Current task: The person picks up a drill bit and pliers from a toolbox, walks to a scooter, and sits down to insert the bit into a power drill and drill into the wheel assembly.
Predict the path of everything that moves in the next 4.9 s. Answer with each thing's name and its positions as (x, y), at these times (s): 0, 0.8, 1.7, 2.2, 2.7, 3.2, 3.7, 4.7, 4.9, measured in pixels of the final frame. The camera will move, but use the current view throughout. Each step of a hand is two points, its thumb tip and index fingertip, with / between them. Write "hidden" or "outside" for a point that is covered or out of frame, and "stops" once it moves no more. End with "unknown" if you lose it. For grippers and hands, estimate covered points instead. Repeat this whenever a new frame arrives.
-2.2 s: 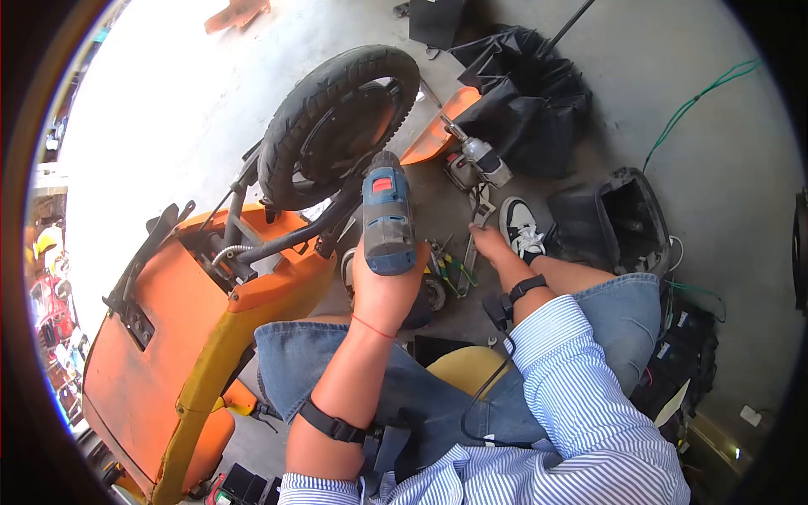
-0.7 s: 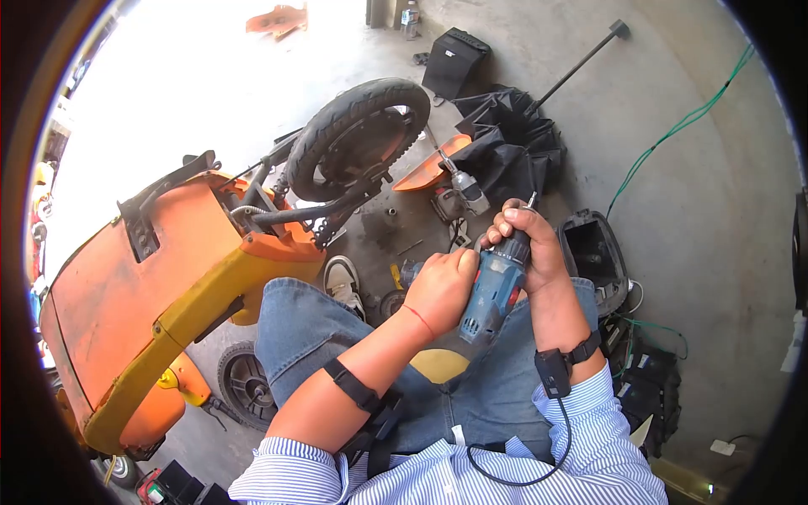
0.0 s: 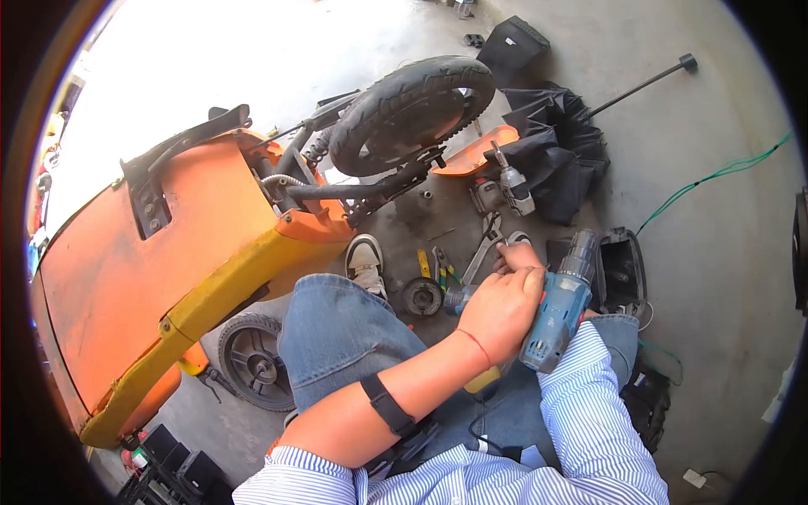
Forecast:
blue cordless drill: (559, 309) (504, 245) (571, 293) (562, 381) (566, 403) (569, 408) (584, 441) (582, 445) (575, 441)
long twist drill bit: (441, 235) (441, 235) (682, 186) (733, 336) (725, 397) (719, 410) (685, 331) (707, 315) (688, 316)
left hand: (529, 304)/(539, 277) (493, 266)/(475, 238) (554, 281)/(570, 243) (553, 352)/(581, 331) (558, 376)/(588, 361) (562, 380)/(590, 371) (564, 381)/(589, 370) (565, 386)/(594, 369) (558, 370)/(578, 357)
right hand: (497, 243)/(496, 257) (448, 234)/(450, 228) (675, 189)/(667, 181) (719, 329)/(715, 322) (721, 393)/(701, 372) (707, 409)/(694, 396) (656, 482)/(649, 396) (669, 426)/(654, 410) (648, 453)/(645, 426)

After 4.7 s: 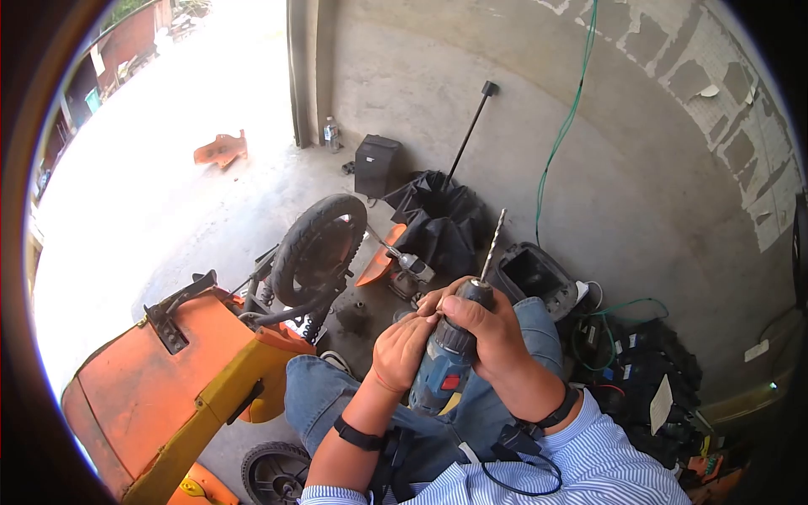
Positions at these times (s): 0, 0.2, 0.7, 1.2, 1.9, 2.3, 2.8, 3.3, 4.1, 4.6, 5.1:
blue cordless drill: (447, 356) (442, 357) (441, 366) (441, 367) (441, 365) (440, 369) (438, 374) stops
long twist drill bit: (494, 245) (490, 256) (475, 277) (470, 274) (470, 277) (490, 303) (487, 317) (493, 311) (476, 311) (457, 302) (482, 313)
left hand: (433, 339)/(432, 316) (428, 335)/(427, 318) (434, 341)/(430, 334) (433, 340)/(431, 332) (432, 340)/(429, 333) (433, 344)/(428, 337) (433, 346)/(432, 333) stops
right hand: (450, 301)/(444, 302) (440, 318)/(434, 309) (430, 343)/(430, 331) (432, 337)/(431, 329) (429, 339)/(429, 329) (426, 354)/(426, 345) (426, 365)/(424, 353) (500, 332)/(448, 331) (474, 348)/(437, 335) (422, 369)/(425, 314) (430, 360)/(439, 330)

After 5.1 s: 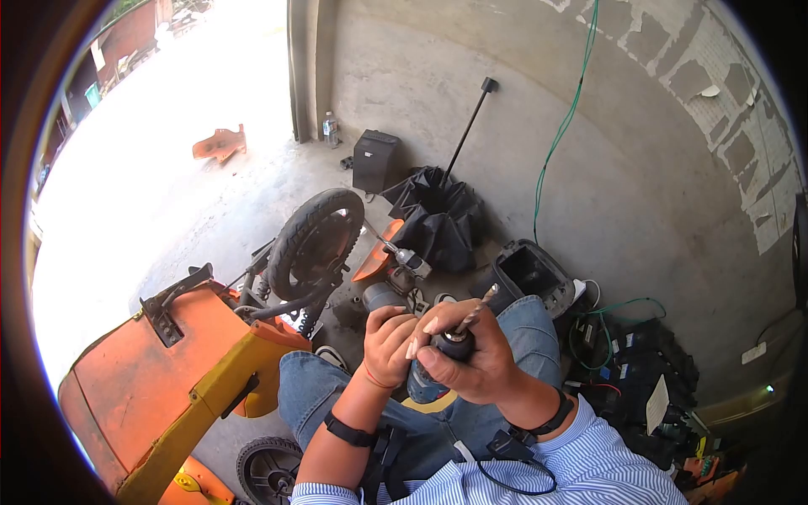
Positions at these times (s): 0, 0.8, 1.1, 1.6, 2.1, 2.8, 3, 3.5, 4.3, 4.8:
blue cordless drill: (433, 371) (434, 371) (435, 372) (435, 372) (434, 373) (436, 373) (440, 370) (442, 366) (429, 280) (424, 281)
long twist drill bit: (477, 308) (476, 299) (474, 300) (478, 300) (477, 298) (481, 298) (482, 287) (477, 274) (360, 240) (395, 228)
left hand: (427, 339)/(427, 323) (428, 338)/(429, 325) (428, 340)/(429, 324) (428, 340)/(430, 325) (429, 339)/(429, 325) (435, 345)/(433, 324) (436, 346)/(434, 327) (446, 348)/(442, 325) (424, 322)/(391, 274) (395, 282)/(373, 267)

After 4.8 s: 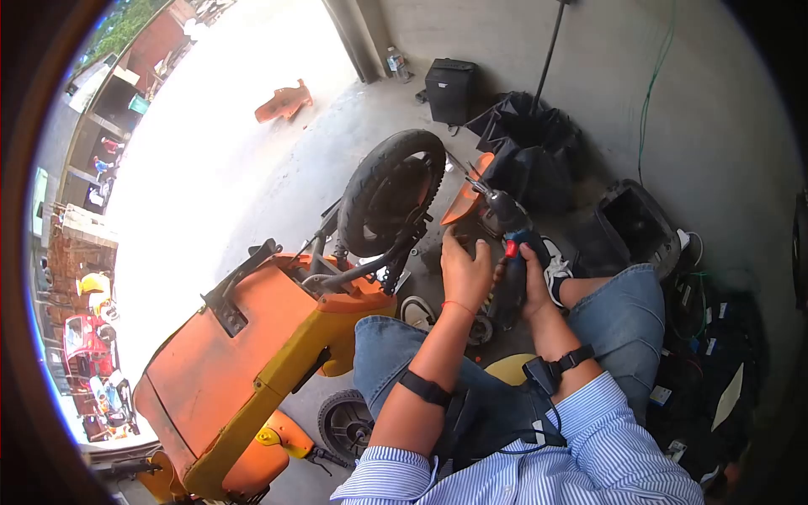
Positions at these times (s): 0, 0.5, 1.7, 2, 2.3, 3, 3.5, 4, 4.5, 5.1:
blue cordless drill: (514, 240) (489, 246) (488, 263) (483, 261) (483, 261) (486, 257) (490, 259) (486, 262) stops
long twist drill bit: (476, 175) (420, 229) hidden hidden hidden (437, 220) (444, 218) stops
left hand: (478, 244)/(453, 226) (466, 227)/(451, 227) (462, 244)/(460, 249) (465, 247)/(453, 248) (463, 247)/(458, 249) (457, 247)/(442, 245) (405, 266)/(384, 251) (398, 278)/(380, 253) stops
right hand: (526, 242)/(504, 259) (498, 264)/(495, 258) (476, 272)/(467, 275) (475, 268)/(464, 272) (473, 270)/(463, 274) (482, 260)/(468, 262) (485, 256)/(471, 259) (479, 261)/(469, 265) stops

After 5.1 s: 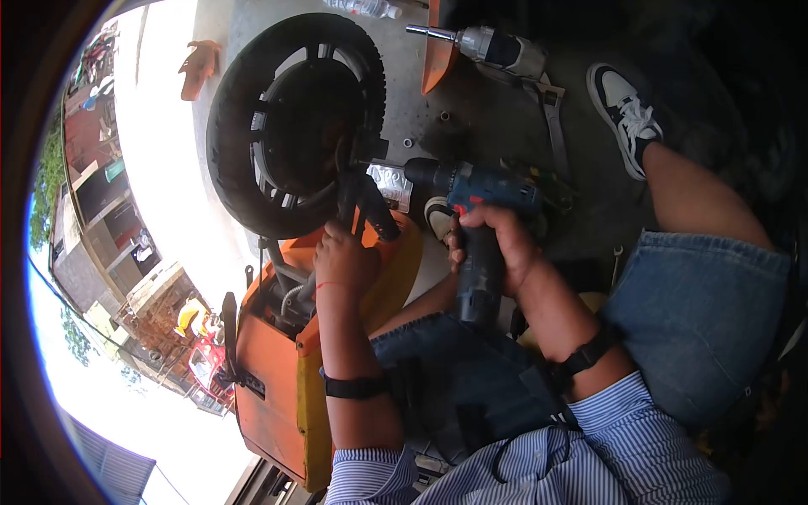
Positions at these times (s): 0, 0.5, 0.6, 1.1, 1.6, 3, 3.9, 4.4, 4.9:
blue cordless drill: (482, 207) (482, 206) (482, 207) (481, 205) (480, 205) (474, 194) stops
left hand: (366, 251)/(337, 232) (365, 252)/(337, 233) (365, 252)/(337, 233) (363, 250)/(337, 233) (362, 249)/(338, 234) (370, 217)/(347, 221) (367, 221)/(345, 222) stops
right hand: (467, 218)/(454, 225) (468, 217)/(455, 224) (468, 217)/(456, 224) (462, 208)/(455, 223) (461, 215)/(456, 228) (459, 209)/(453, 219) (457, 205)/(451, 213) stops

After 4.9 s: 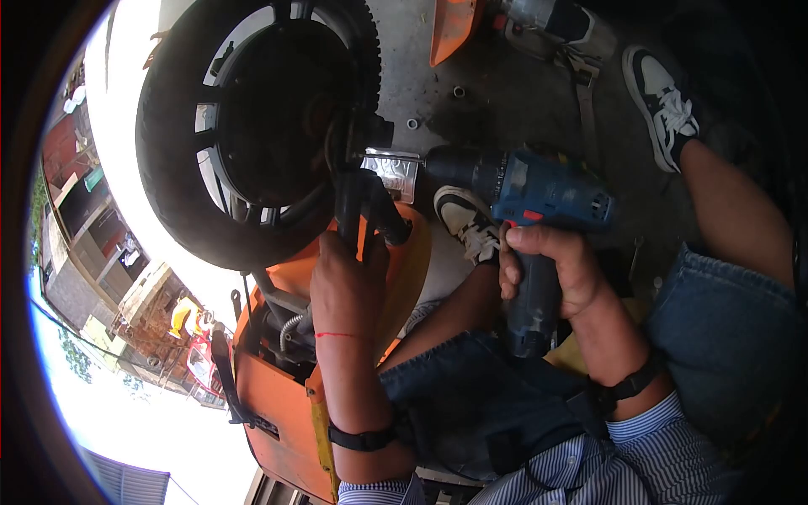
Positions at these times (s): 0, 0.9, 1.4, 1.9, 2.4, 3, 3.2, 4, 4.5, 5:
blue cordless drill: (534, 212) (531, 213) (534, 212) (537, 211) (545, 219) (541, 219) (537, 205) (532, 193) (526, 194) (525, 200)
long twist drill bit: (390, 157) (390, 158) (390, 156) (392, 158) (380, 181) (397, 165) (398, 158) (393, 154) stops
left hand: (378, 241)/(347, 246) (375, 240)/(345, 242) (375, 240)/(344, 244) (378, 236)/(344, 243) (378, 223)/(338, 234) (385, 206)/(367, 208) (385, 205)/(367, 197) (380, 205)/(372, 205) (368, 211)/(353, 212) (365, 214)/(351, 210)
right hand: (519, 229)/(503, 239) (516, 231)/(500, 240) (518, 228)/(502, 239) (516, 228)/(503, 239) (514, 235)/(503, 245) (517, 259)/(493, 242) (522, 249)/(492, 223) (519, 232)/(500, 225) (519, 229)/(504, 238) (510, 235)/(498, 245)

